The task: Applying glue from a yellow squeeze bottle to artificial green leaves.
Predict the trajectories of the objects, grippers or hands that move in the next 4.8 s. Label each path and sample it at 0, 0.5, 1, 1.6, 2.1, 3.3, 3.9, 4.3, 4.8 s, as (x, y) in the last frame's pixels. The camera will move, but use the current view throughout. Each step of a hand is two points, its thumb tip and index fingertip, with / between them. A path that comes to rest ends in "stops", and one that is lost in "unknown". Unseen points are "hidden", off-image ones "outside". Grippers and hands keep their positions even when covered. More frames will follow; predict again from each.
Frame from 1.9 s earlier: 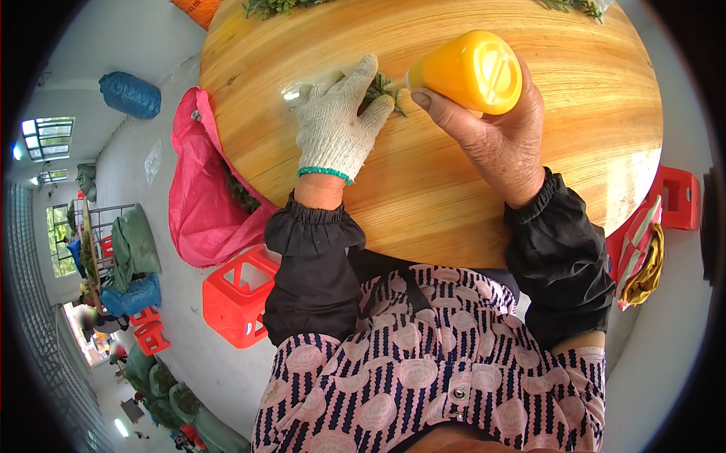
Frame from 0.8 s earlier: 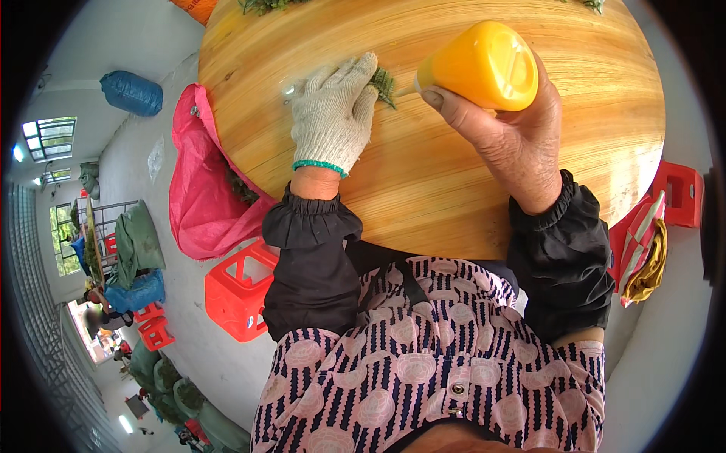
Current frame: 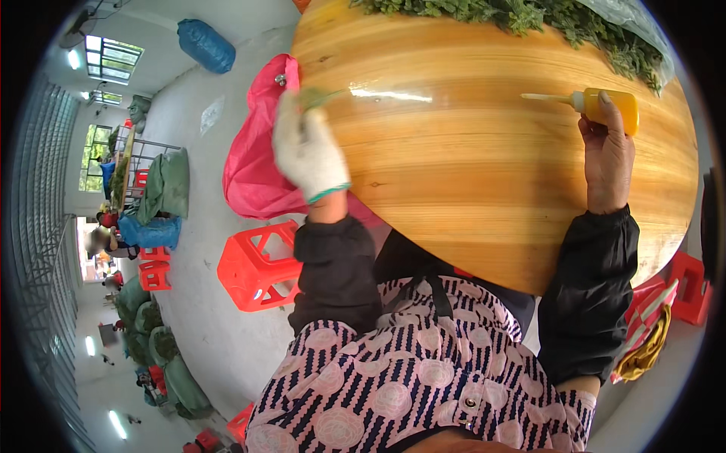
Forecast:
yellow squeeze glue bottle: (607, 110) (584, 100) (584, 95) (595, 100) (614, 108) (595, 107) (592, 111) (597, 113) (580, 124)
green artificial leaf sprig: hidden hidden (428, 45) (451, 117) (459, 139) (466, 151) (465, 156) (467, 168) (466, 161)
left hand: (313, 114)/(297, 96) (392, 36)/(385, 12) (422, 51)/(414, 30) (406, 129)/(394, 93) (442, 182)/(470, 167) (428, 144)/(422, 105) (457, 169)/(448, 117) (445, 166)/(442, 125) (465, 173)/(446, 117)
right hand: (603, 95)/(598, 93) (579, 90)/(573, 91) (579, 86)/(572, 86) (590, 93)/(584, 89) (624, 96)/(612, 91) (600, 103)/(594, 88) (587, 108)/(583, 87) (597, 105)/(591, 83) (562, 141)/(574, 106)

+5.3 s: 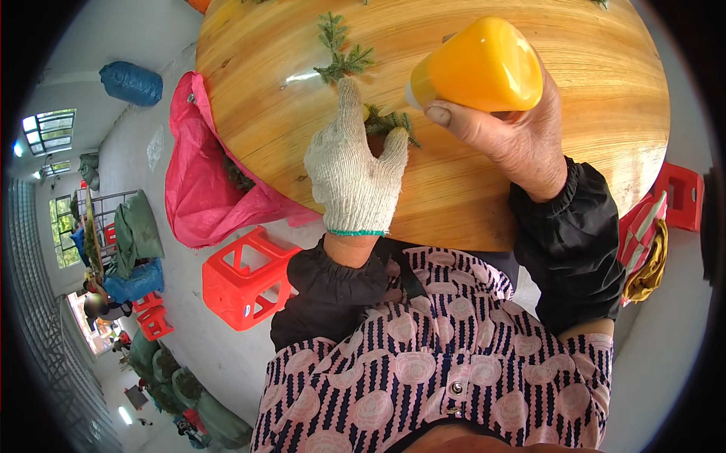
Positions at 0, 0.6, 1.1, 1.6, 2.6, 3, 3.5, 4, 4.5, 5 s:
yellow squeeze glue bottle: (479, 68) (475, 68) (485, 76) (492, 79) (527, 68) (565, 30) (554, 28) (564, 33) (568, 25) (557, 33)
green artificial leaf sprig: (388, 122) (390, 122) (391, 123) (394, 126) (394, 125) (328, 119) hidden hidden hidden hidden
green artificial leaf sprig: (331, 32) (331, 32) (331, 32) (331, 32) (331, 32) (331, 32) (331, 32) (331, 32) (331, 32) (322, 58)
left hand: (398, 132)/(351, 77) (399, 134)/(355, 81) (391, 134)/(356, 83) (384, 139)/(367, 94) (380, 131)/(365, 89) (321, 134)/(302, 108) (231, 129)/(211, 111) (352, 70)/(343, 32) (379, 68)/(346, 58) (315, 106)/(303, 86)
right hand: (435, 115)/(446, 50) (432, 117)/(446, 58) (437, 123)/(453, 63) (441, 144)/(464, 47) (478, 109)/(498, 33) (561, 26)/(542, 18) (550, 31)/(538, 22) (569, 37)/(544, 22) (564, 34)/(550, 13) (562, 38)/(548, 24)

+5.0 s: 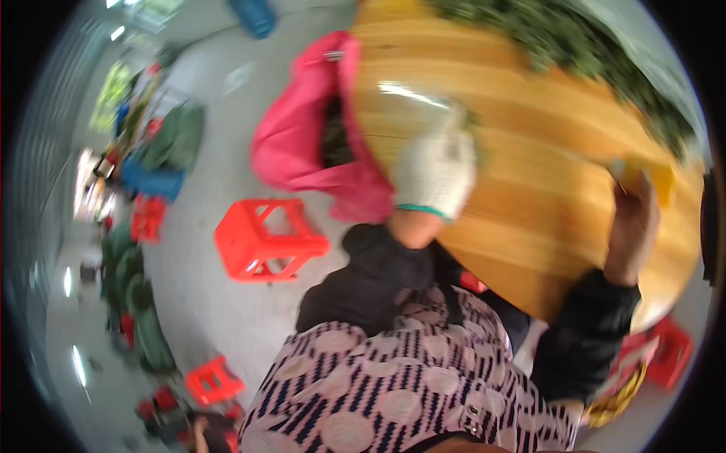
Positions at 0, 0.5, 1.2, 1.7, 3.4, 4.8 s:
yellow squeeze glue bottle: (643, 179) (629, 175) (595, 155) (568, 137) hidden (572, 168)
green artificial leaf sprig: (480, 101) (465, 117) (472, 117) (478, 113) stops
left hand: (464, 135)/(459, 112) (460, 136)/(451, 111) (470, 158)/(461, 111) (473, 151)/(459, 106) unknown
right hand: (645, 184)/(641, 169) (629, 172)/(622, 162) (570, 154)/(576, 142) (531, 139)/(551, 121) unknown

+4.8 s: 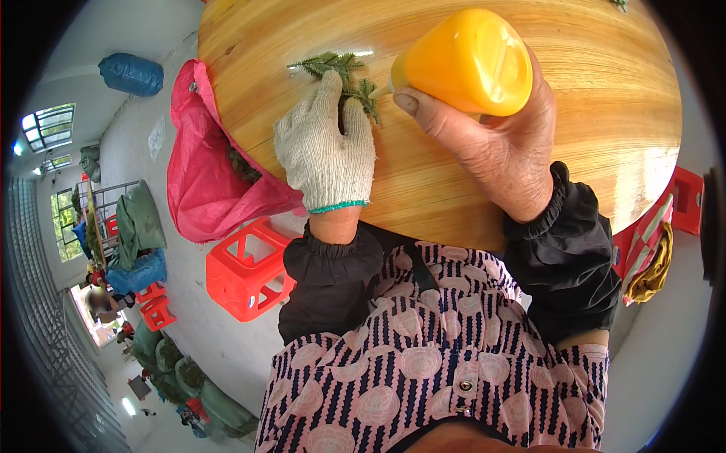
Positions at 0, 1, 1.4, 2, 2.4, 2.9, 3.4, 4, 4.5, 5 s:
yellow squeeze glue bottle: (465, 65) (514, 36) (545, 21) (562, 18) (579, 17) (566, 16) (568, 16) (522, 26) (495, 33) (510, 33)
green artificial leaf sprig: (363, 96) (341, 101) (354, 104) hidden hidden hidden hidden hidden hidden hidden
green artificial leaf sprig: (329, 65) (329, 65) (329, 65) (329, 65) (377, 58) (377, 42) (394, 68) (399, 71) stops
left hand: (350, 105)/(336, 80) (335, 104)/(311, 76) (345, 129)/(324, 87) (285, 86)/(257, 76) (356, 70)/(376, 35) (348, 56)/(324, 23) (346, 61)/(368, 14) (388, 79)/(374, 41) (392, 75)/(379, 42) (392, 77)/(382, 45)
right hand: (412, 112)/(429, 61) (482, 56)/(479, 40) (533, 19)/(522, 10) (549, 12)/(539, 6) (572, 6)/(560, 1) (558, 7)/(543, 2) (563, 9)/(543, 3) (473, 39)/(484, 17) (439, 57)/(467, 13) (453, 59)/(482, 12)

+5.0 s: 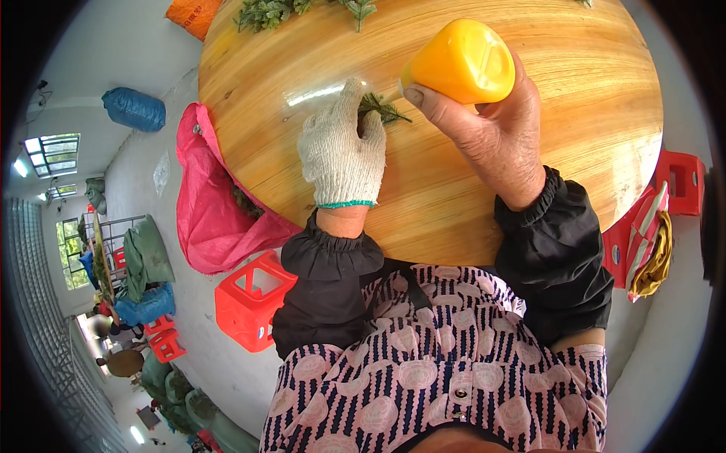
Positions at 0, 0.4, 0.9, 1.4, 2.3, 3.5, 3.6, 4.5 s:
yellow squeeze glue bottle: (461, 63) (468, 60) (475, 57) (489, 55) (538, 31) (530, 31) (528, 31) (450, 47)
left hand: (371, 115)/(359, 87) (371, 115)/(363, 89) (370, 113)/(363, 90) (370, 112)/(365, 91) (215, 188)/(204, 182) (359, 109)/(324, 77) (356, 95)/(323, 56) (384, 92)/(332, 52)
right hand: (411, 98)/(435, 48) (418, 96)/(440, 55) (426, 94)/(442, 54) (442, 87)/(458, 40) (531, 23)/(521, 16) (517, 21)/(507, 22) (514, 23)/(502, 21) (402, 75)/(433, 29)

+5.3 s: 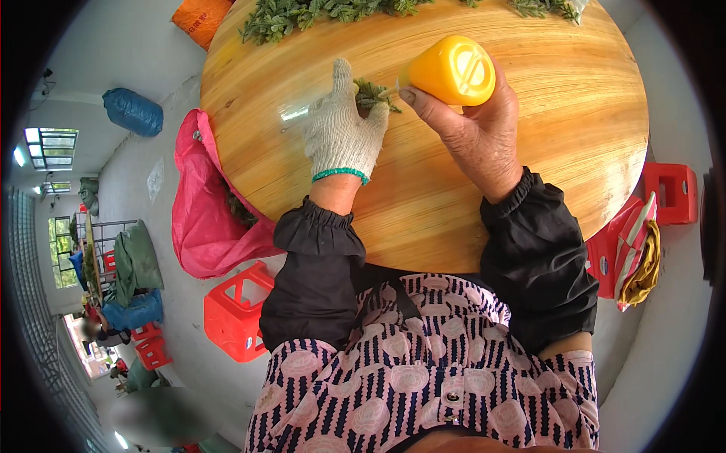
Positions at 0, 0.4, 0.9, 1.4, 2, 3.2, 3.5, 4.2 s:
yellow squeeze glue bottle: (450, 71) (449, 72) (458, 71) (471, 68) (523, 51) (494, 55) (493, 54) (501, 53)
green artificial leaf sprig: hidden hidden hidden hidden hidden hidden (349, 81) (330, 76)
left hand: (373, 105)/(338, 69) (374, 109)/(345, 75) (369, 104)/(360, 77) (367, 103)/(361, 82) (362, 101)/(353, 76) (311, 31)/(280, 13) (321, 100)/(319, 53) (317, 79)/(290, 52)
right hand: (403, 100)/(434, 53) (404, 98)/(433, 56) (413, 93)/(442, 57) (424, 91)/(450, 55) (504, 53)/(501, 42) (486, 44)/(482, 49) (483, 43)/(478, 51) (493, 41)/(484, 45)

